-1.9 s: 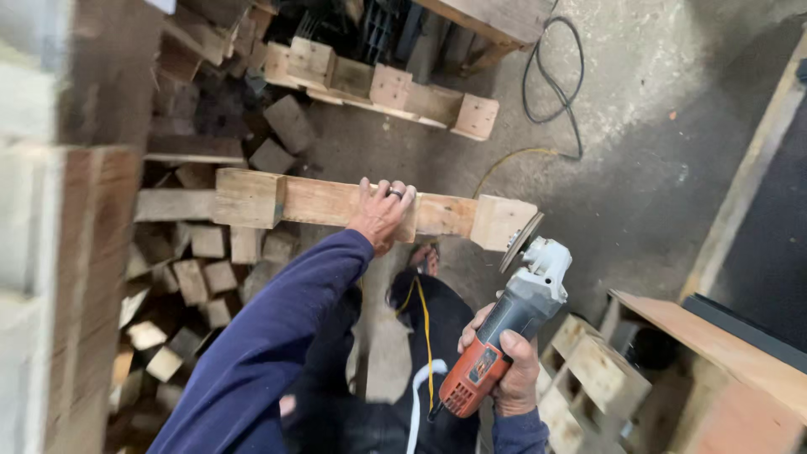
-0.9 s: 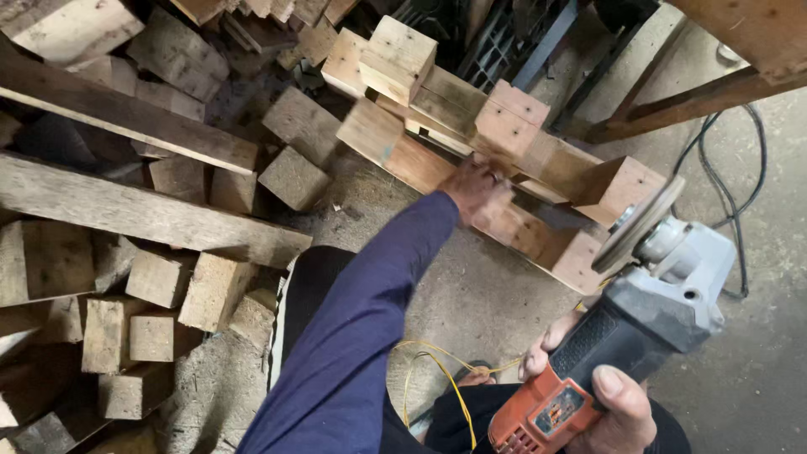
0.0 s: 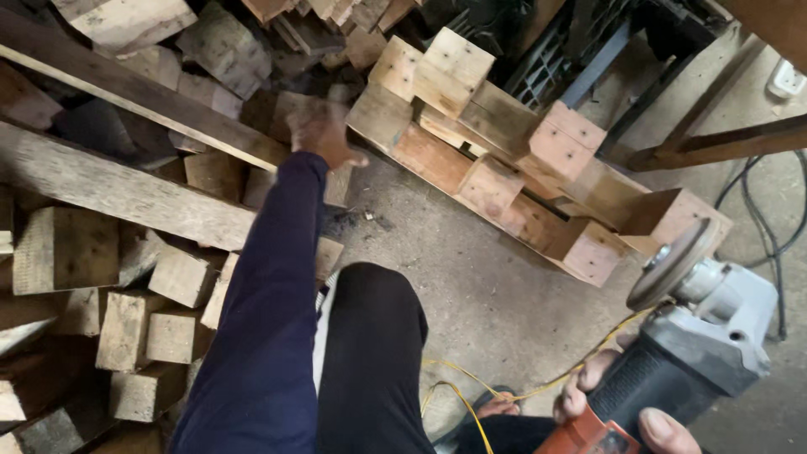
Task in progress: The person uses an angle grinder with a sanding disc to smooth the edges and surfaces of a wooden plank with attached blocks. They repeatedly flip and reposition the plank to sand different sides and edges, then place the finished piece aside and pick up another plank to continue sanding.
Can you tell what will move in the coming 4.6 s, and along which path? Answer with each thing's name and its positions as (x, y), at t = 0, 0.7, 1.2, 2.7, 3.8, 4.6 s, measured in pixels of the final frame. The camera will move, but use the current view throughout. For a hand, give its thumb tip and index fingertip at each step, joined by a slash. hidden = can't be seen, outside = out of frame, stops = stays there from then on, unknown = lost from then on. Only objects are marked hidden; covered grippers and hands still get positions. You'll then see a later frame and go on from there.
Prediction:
angle grinder with sanding disc: (668, 357) (655, 345) (680, 362) (691, 407) (388, 283) (112, 283)
reddish plank with three blocks: (482, 192) (482, 192) (561, 208) (576, 202) (637, 176) (637, 176)
loose wooden block: (300, 121) (274, 137) (274, 137) (274, 137) hidden hidden
left hand: (371, 158)/(337, 89) (408, 131)/(366, 91) (460, 159)/(434, 111) (537, 139)/(505, 71) (253, 416)/(379, 301) outside/(20, 307)
right hand: (654, 420)/(588, 375) (642, 400)/(585, 357) (669, 400)/(644, 343) (683, 439)/(627, 389) (348, 358)/(406, 293) (96, 356)/(145, 269)

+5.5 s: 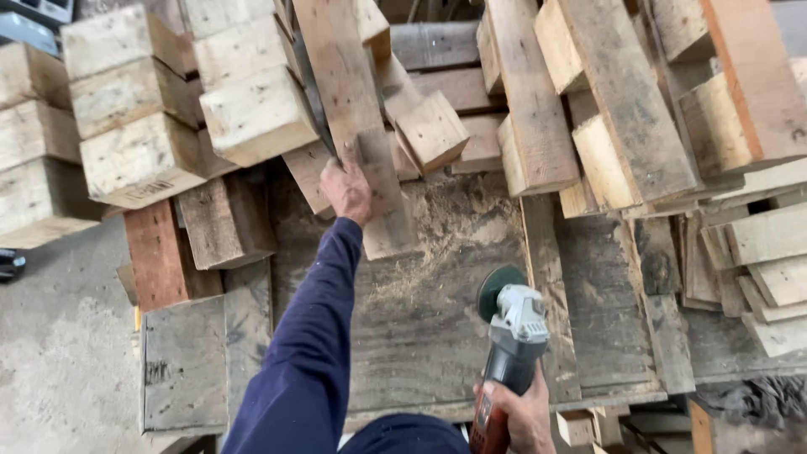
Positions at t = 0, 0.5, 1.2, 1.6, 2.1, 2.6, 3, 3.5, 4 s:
angle grinder with sanding disc: (511, 353) (530, 373) (552, 426) (550, 432) outside outside outside outside (540, 443)
pale plank with three blocks: (347, 95) (399, 199) (350, 384) (386, 375) (390, 347) (378, 350) (385, 339) (367, 334) (395, 317)
left hand: (348, 138)/(350, 166) (347, 299)/(339, 311) (399, 434)/(394, 435) (452, 413)/(440, 426) (379, 382)/(409, 311) (399, 357)/(359, 301) (367, 360)/(401, 316) (368, 370)/(348, 316) (394, 350)/(378, 294)
right hand: (490, 380)/(509, 351) (510, 392)/(525, 363) outside/(541, 410) outside/(542, 422) outside outside/(513, 449) outside/(515, 446) outside outside/(520, 447)

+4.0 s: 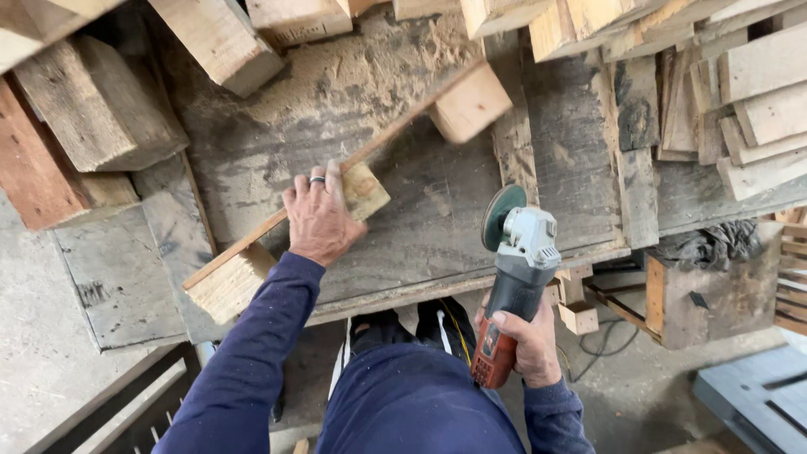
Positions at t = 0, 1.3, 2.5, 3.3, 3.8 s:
angle grinder with sanding disc: (514, 288) (518, 267) (495, 254) (333, 272) (288, 252)
left hand: (356, 220)/(329, 159) (385, 245)/(329, 179) (482, 287)/(481, 264) (384, 391)/(283, 344) (367, 349)/(293, 321)
right hand: (497, 315)/(494, 295) (506, 305)/(511, 274) (491, 294)/(485, 246) (358, 332)/(348, 281) (322, 296)/(319, 252)

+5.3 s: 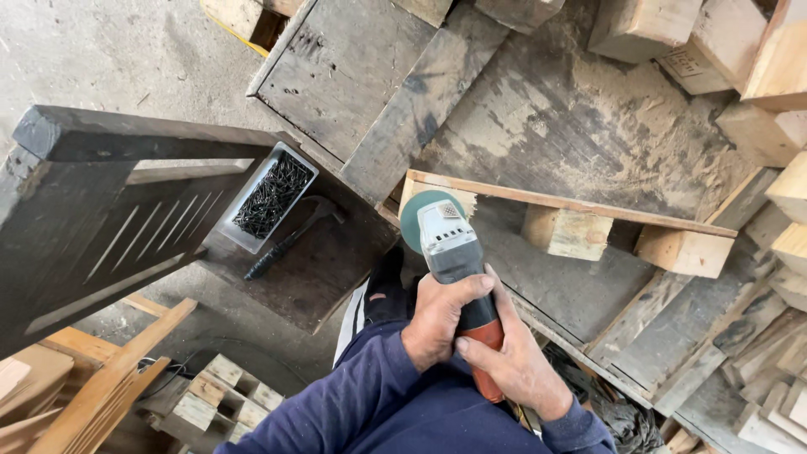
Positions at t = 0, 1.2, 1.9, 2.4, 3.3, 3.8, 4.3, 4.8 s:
angle grinder with sanding disc: (456, 271) (490, 239) (505, 260) (479, 275) (474, 297) (455, 269) (463, 291) (431, 303)
left hand: (482, 269)/(484, 259) (515, 267)/(514, 262) (529, 265)/(530, 258) (504, 289)/(503, 276) (499, 294)/(499, 281) (483, 290)/(484, 281) (488, 296)/(489, 283) (455, 307)/(455, 293)
right hand: (459, 336)/(487, 256) (487, 324)/(519, 262) (498, 321)/(529, 261) (482, 348)/(510, 281) (475, 356)/(501, 279) (466, 351)/(487, 279) (469, 356)/(494, 285) (443, 373)/(460, 294)

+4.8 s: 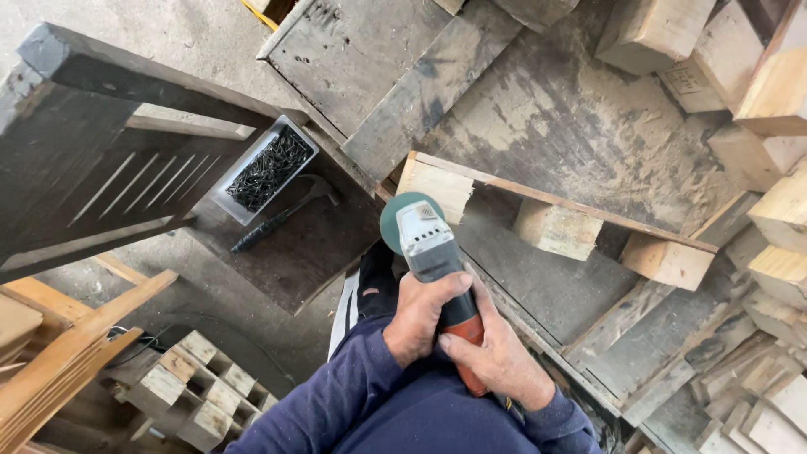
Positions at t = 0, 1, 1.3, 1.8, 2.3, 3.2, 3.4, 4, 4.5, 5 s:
angle grinder with sanding disc: (438, 271) (446, 273) (433, 292) (462, 309) (459, 297) (461, 274) (479, 248) (552, 258) (597, 281) (535, 244)
left hand: (462, 274)/(461, 265) (473, 286)/(476, 279) (456, 305)/(458, 294) (486, 320)/(484, 304) (483, 314)/(483, 301) (487, 287)/(489, 281) (500, 261)/(501, 256) (575, 270)/(574, 267) (624, 294)/(618, 292) (558, 254)/(555, 251)
right hand: (443, 337)/(465, 267) (455, 348)/(480, 276) (441, 365)/(463, 293) (464, 373)/(487, 306) (463, 367)/(488, 300) (458, 344)/(492, 279) (469, 315)/(510, 253) (536, 317)/(577, 266) (583, 336)/(620, 289) (527, 308)/(564, 250)

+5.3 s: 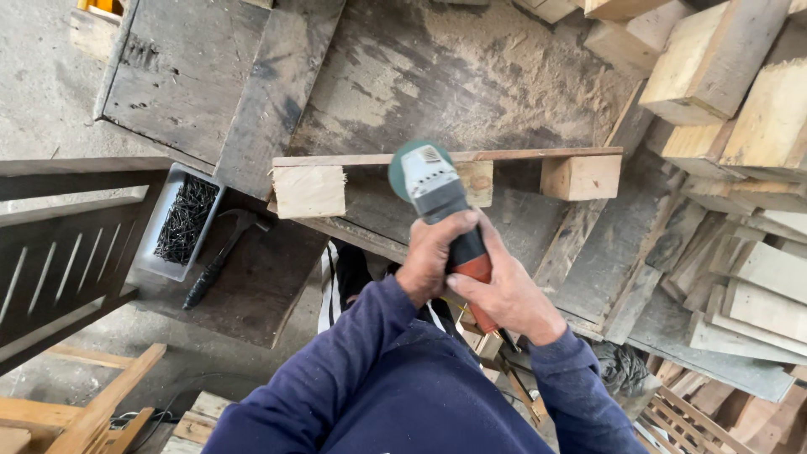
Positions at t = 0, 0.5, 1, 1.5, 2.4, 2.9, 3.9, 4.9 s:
angle grinder with sanding disc: (446, 214) (530, 219) (566, 215) (507, 241) (472, 257) (501, 262) (522, 238) (512, 257)
left hand: (466, 215)/(471, 214) (557, 221)/(556, 217) (591, 218)/(587, 220) (532, 245)/(531, 242) (494, 259)/(496, 256) (529, 264)/(526, 257) (548, 255)/(545, 256) (539, 260)/(537, 256)
right hand: (451, 281)/(473, 208) (530, 277)/(555, 219) (559, 271)/(584, 218) (514, 305)/(531, 240) (475, 321)/(493, 256) (499, 323)/(520, 261) (520, 309)/(542, 253) (509, 318)/(530, 258)

